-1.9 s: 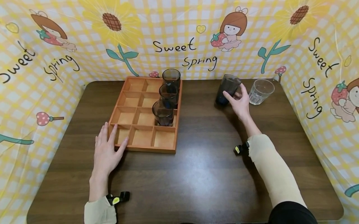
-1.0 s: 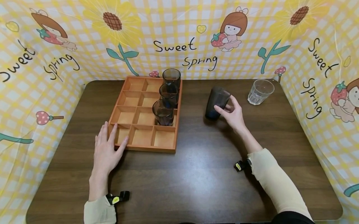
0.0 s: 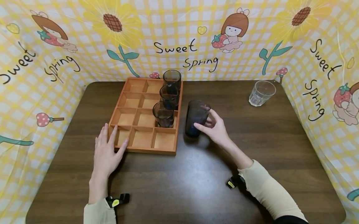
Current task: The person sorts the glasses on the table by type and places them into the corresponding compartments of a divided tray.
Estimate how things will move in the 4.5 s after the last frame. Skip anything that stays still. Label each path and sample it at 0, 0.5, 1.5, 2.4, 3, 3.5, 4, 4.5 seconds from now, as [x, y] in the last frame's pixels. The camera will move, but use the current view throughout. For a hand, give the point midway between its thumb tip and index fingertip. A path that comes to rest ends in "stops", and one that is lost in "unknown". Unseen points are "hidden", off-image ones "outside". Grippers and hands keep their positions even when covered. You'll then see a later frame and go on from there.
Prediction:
dark smoky glass: [196, 118] [180, 123] [161, 135] [163, 135] stops
right hand: [191, 115] [175, 122] [159, 136] [161, 137] [166, 134] [197, 124] [231, 112] [257, 107]

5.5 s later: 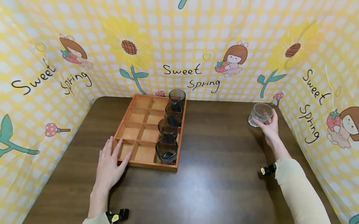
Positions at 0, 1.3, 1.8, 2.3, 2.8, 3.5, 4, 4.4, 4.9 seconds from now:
clear faceted glass: [260, 116] [249, 115] [233, 109] [214, 102] [192, 92] [161, 90] [159, 92] [156, 96] [156, 98]
right hand: [256, 113] [246, 108] [230, 101] [211, 93] [188, 83] [157, 83] [152, 89] [150, 95] [150, 96]

